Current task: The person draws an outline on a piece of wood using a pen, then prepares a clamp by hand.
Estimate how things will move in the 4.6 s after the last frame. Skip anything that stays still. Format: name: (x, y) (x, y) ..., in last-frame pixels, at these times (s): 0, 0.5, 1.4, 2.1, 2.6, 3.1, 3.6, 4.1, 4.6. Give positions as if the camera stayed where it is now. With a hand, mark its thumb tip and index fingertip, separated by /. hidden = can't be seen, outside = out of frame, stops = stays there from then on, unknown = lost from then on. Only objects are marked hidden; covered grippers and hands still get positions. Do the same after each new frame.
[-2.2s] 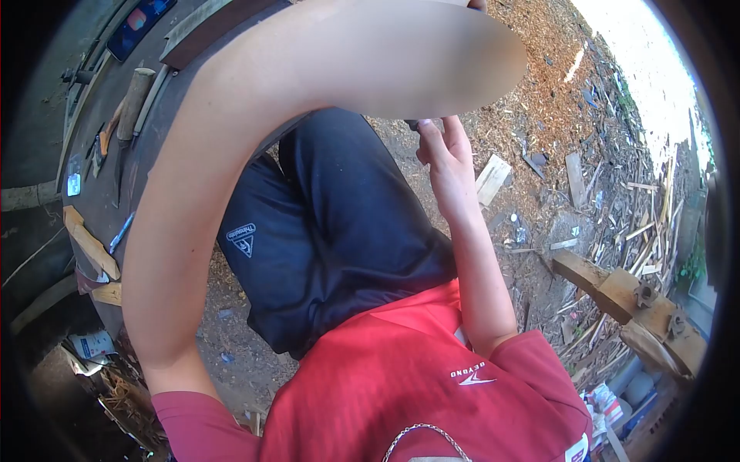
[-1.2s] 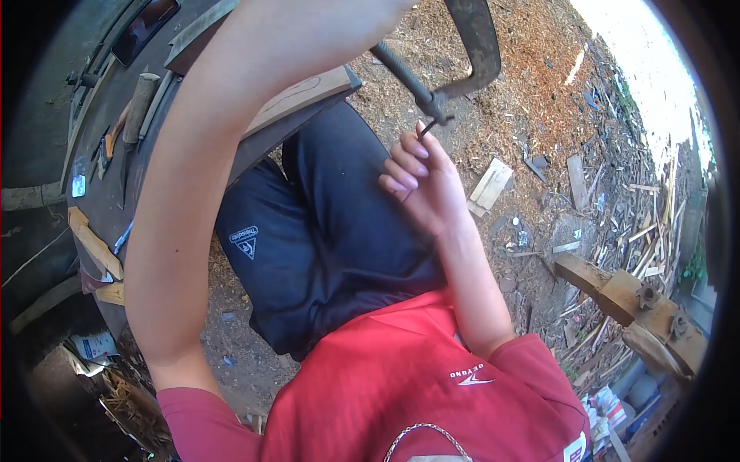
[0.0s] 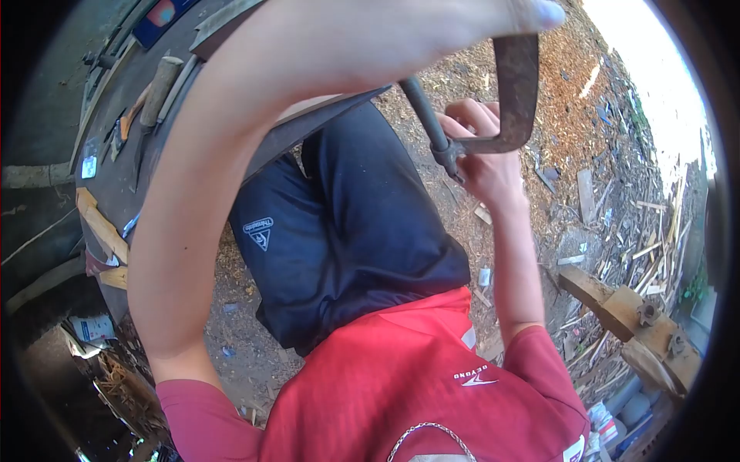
metal C-clamp: (517, 98) (506, 129) (493, 136) (490, 155) (504, 130) (518, 104) (449, 88) (456, 99) (452, 89)
left hand: (587, 20)/(517, 53) (551, 73)/(506, 71) (525, 83)/(480, 86) (520, 110)/(470, 99) (506, 92)/(455, 76) (506, 1)/(460, 18) (458, 27)/(435, 29) (473, 62)/(448, 82) (476, 59)/(445, 70)
right hand: (444, 141)/(433, 119) (466, 162)/(470, 155) (423, 138)/(403, 142) (430, 184)/(420, 178) (433, 154)/(421, 167) (433, 165)/(437, 149) (424, 156)/(426, 158) (429, 154)/(406, 163) (406, 142)/(399, 147)

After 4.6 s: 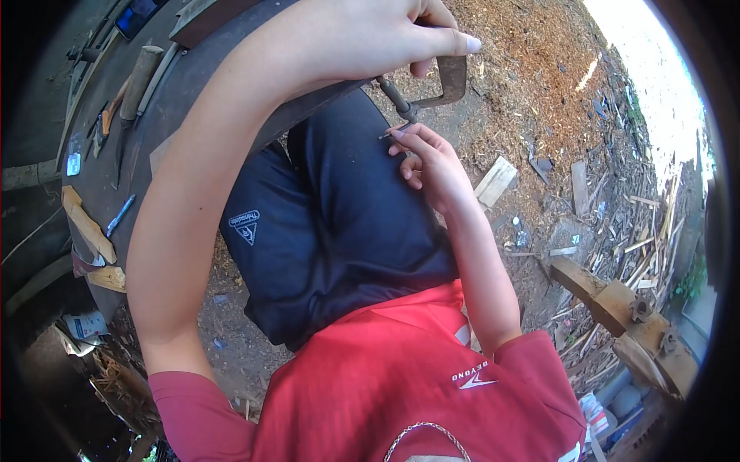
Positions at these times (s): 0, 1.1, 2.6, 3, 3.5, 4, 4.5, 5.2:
metal C-clamp: (452, 76) (469, 70) (472, 55) (451, 61) (440, 53) (428, 51) (422, 48) (412, 40)
left hand: (483, 44)/(446, 55) (495, 92)/(473, 77) (409, 44)/outside (337, 74)/(332, 33) (342, 72)/(337, 29) (343, 72)/(337, 31) (343, 76)/(338, 33) (338, 77)/(334, 35)
right hand: (399, 131)/(392, 137) (388, 105)/(394, 99) (489, 69)/(472, 65) (469, 77)/(462, 72) (454, 67)/(447, 63) (442, 63)/(439, 59) (440, 54)/(433, 49) (435, 33)/(413, 40)

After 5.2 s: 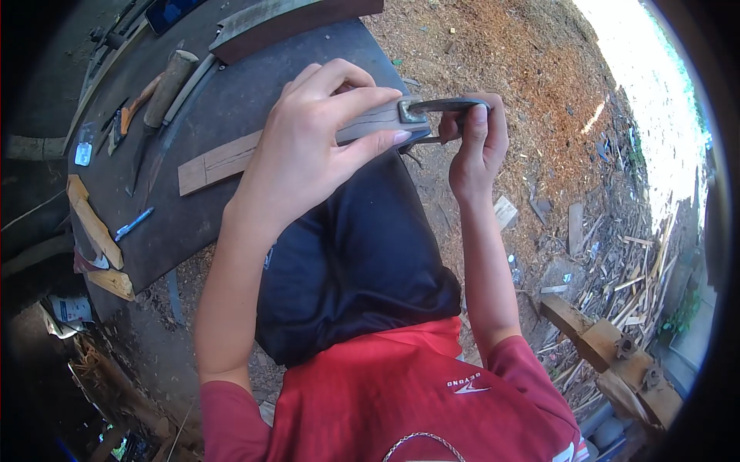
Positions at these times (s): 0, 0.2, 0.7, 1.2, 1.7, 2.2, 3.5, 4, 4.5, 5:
metal C-clamp: (457, 106) (460, 105) (457, 107) (456, 104) (472, 106) hidden hidden hidden hidden hidden
left hand: (389, 138)/(392, 95) (388, 138)/(391, 95) (390, 138)/(392, 95) (412, 246)/(417, 228) (483, 123)/(468, 63) (515, 96)/(479, 60) (484, 84)/(470, 90) (488, 114)/(466, 104) (483, 111)/(466, 108) (479, 111)/(456, 104)
right hand: (480, 105)/(456, 104) (481, 104)/(460, 104) (478, 102)/(456, 108) (474, 98)/(453, 106) (494, 104)/(449, 102) (486, 101)/(460, 93) (439, 131)/(426, 139) (416, 163)/(407, 169) (425, 128)/(394, 124) (440, 128)/(431, 113)

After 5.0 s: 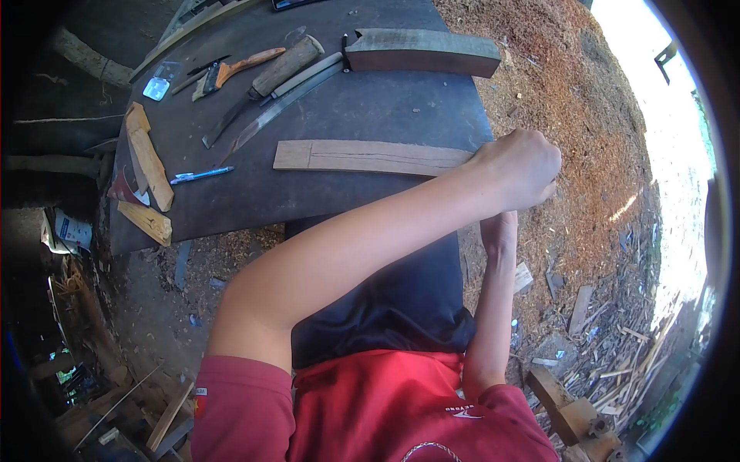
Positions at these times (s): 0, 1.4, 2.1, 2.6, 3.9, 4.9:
right hand: (501, 188)/(495, 173) (509, 194)/(494, 177) (485, 185)/(461, 175) (508, 201)/(493, 184) (513, 209)/(495, 214) (516, 196)/(496, 180)

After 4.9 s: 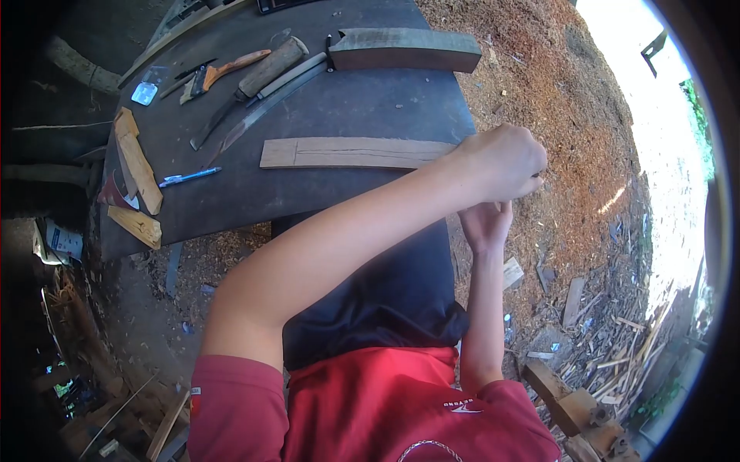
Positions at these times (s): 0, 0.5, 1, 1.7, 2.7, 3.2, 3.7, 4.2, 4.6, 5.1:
right hand: (502, 189)/(481, 174) (465, 196)/(443, 187) (495, 177)/(470, 162) (475, 200)/(465, 199) (472, 175)/(452, 170) (483, 189)/(471, 177) (471, 206)/(457, 200) (465, 200)/(451, 188) (452, 204)/(450, 186) (464, 212)/(457, 209)

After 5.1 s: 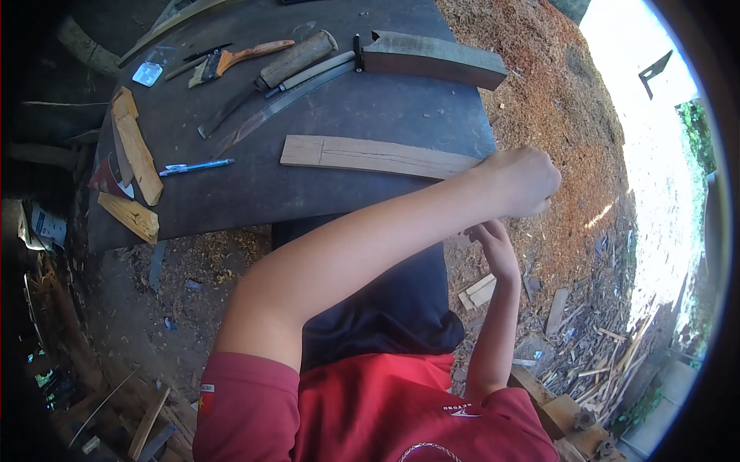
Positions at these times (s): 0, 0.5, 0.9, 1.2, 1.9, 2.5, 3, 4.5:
right hand: (471, 223)/(463, 219) (460, 213)/(458, 200) (460, 198)/(455, 190) (484, 195)/(463, 183) (488, 214)/(479, 200) (451, 219)/(451, 210) (453, 200)/(454, 188) (468, 224)/(457, 212)

